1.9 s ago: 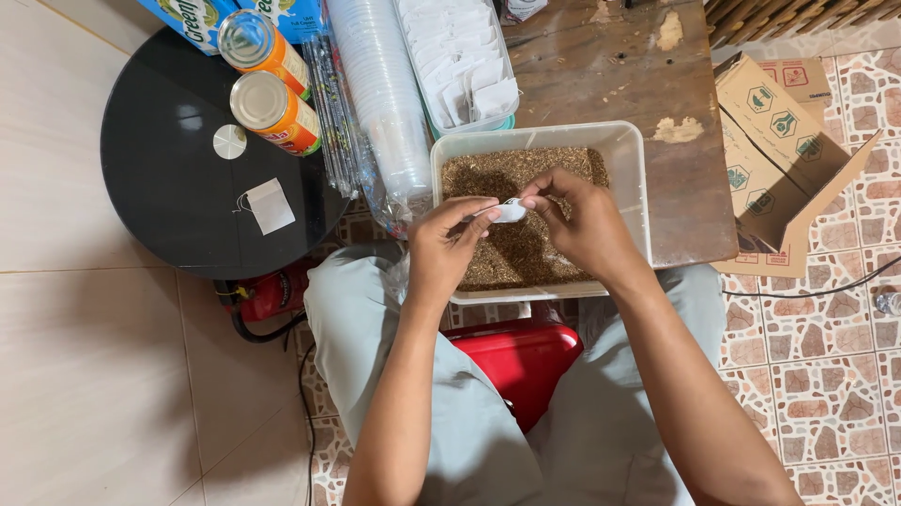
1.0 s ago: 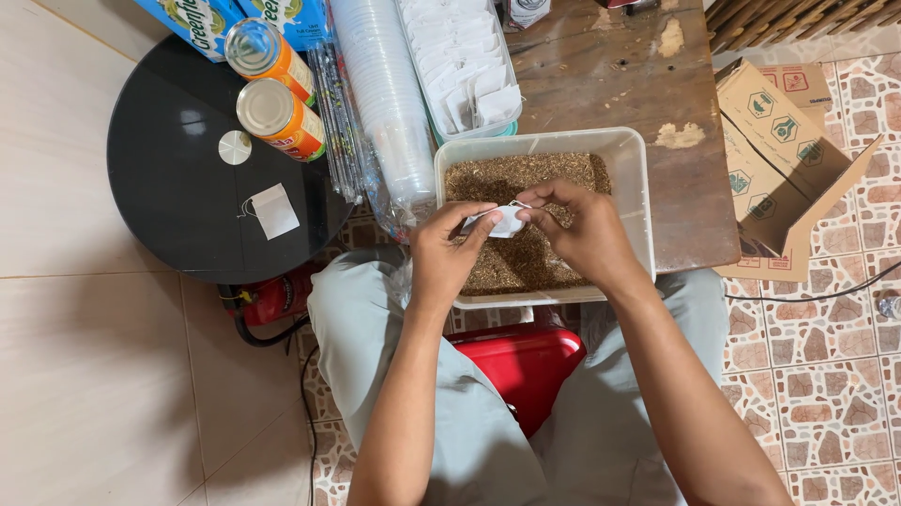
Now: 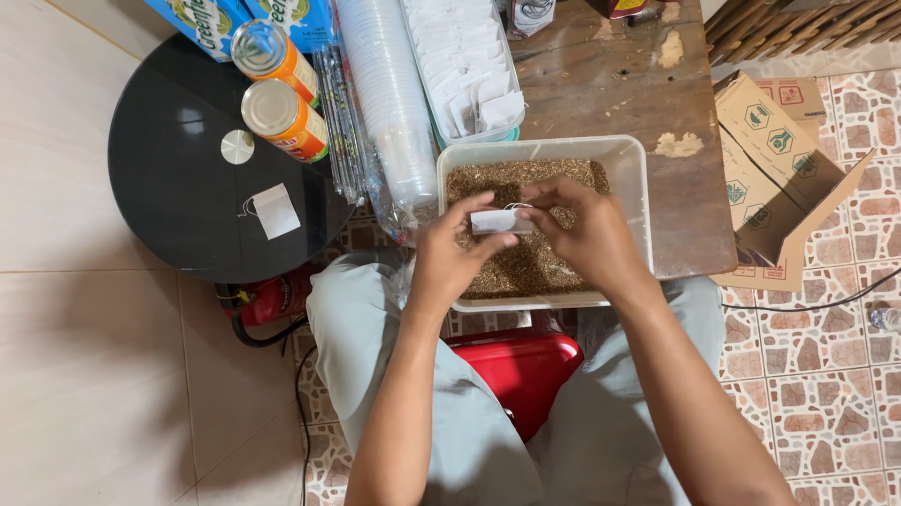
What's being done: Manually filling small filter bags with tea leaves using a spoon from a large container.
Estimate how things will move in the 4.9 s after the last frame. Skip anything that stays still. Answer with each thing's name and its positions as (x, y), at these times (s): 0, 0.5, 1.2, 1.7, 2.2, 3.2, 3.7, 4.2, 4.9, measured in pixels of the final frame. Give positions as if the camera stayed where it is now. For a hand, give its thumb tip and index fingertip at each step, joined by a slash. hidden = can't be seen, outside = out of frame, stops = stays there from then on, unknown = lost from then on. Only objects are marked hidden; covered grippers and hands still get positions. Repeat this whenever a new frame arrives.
small white filter tea bag: (498, 221) (507, 226) (488, 220) (534, 240) (537, 239) (542, 242) (544, 244) (519, 227) (515, 105)
metal spoon: (573, 275) (573, 275) (603, 273) (591, 265) stops
left hand: (511, 240)/(492, 193) (534, 241)/(510, 195) (520, 227)/(486, 186) (559, 262)/(531, 203) (520, 225)/(536, 214) (524, 231)/(524, 253) (533, 254)/(534, 229) (512, 241)/(510, 210) (457, 120)/(450, 107)
right hand: (526, 217)/(522, 196) (497, 201)/(501, 171) (636, 285)/(665, 281) (562, 227)/(561, 225) (565, 228)/(564, 224) (569, 226)/(566, 227) (549, 247)/(549, 237) (540, 231)/(532, 220) (537, 101)/(529, 87)

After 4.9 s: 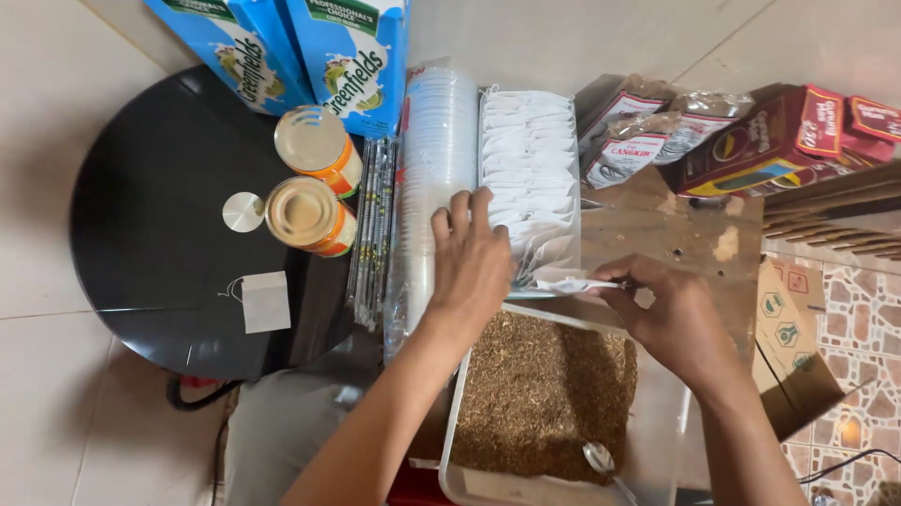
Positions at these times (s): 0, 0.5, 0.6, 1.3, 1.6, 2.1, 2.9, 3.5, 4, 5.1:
small white filter tea bag: (574, 284) (562, 281) (559, 277) (557, 262) (557, 258) (551, 261) (545, 258) hidden hidden hidden
left hand: (502, 266)/(499, 252) (481, 257)/(494, 257) (484, 251)/(492, 253) (490, 261)/(503, 248) (484, 267)/(503, 245) (485, 268)/(509, 231) (485, 259)/(507, 227) (483, 256)/(508, 222) (498, 270)/(487, 194) (464, 234)/(496, 160)
right hand: (599, 290)/(596, 274) (579, 293)/(581, 276) (584, 290)/(584, 272) (570, 295)/(562, 282) (558, 307)/(560, 285) (561, 292)/(555, 278) (557, 280)/(561, 268) (579, 182)/(571, 166) (534, 243)/(525, 218) (527, 254)/(529, 244)

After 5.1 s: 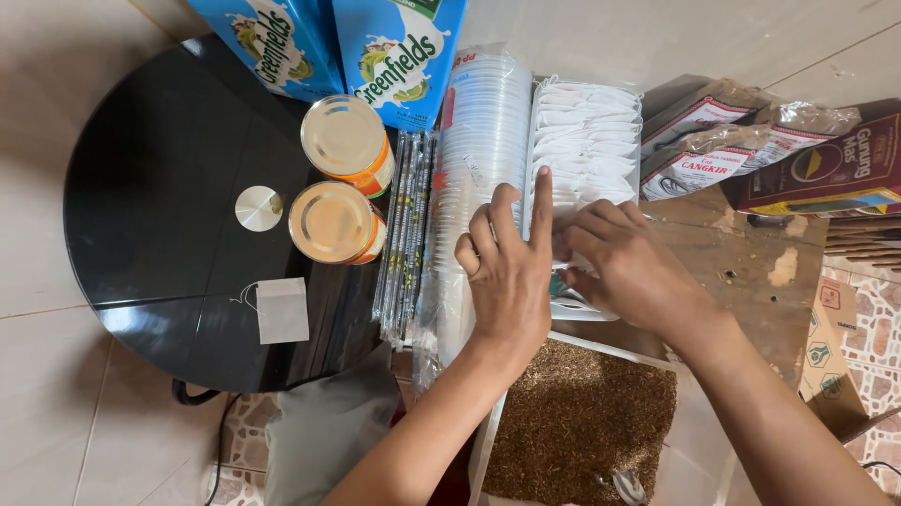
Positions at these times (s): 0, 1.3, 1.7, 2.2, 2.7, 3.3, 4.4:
left hand: (497, 246)/(548, 171) (500, 258)/(539, 176) (513, 233)/(536, 193) (497, 249)/(539, 185) (500, 266)/(543, 182) (498, 251)/(538, 191) (548, 256)/(538, 184)
right hand: (564, 270)/(569, 262) (612, 262)/(621, 235) (558, 221)/(561, 216) (561, 230)/(556, 228) (555, 249)/(554, 260) (566, 229)/(566, 220) (564, 251)/(550, 236)

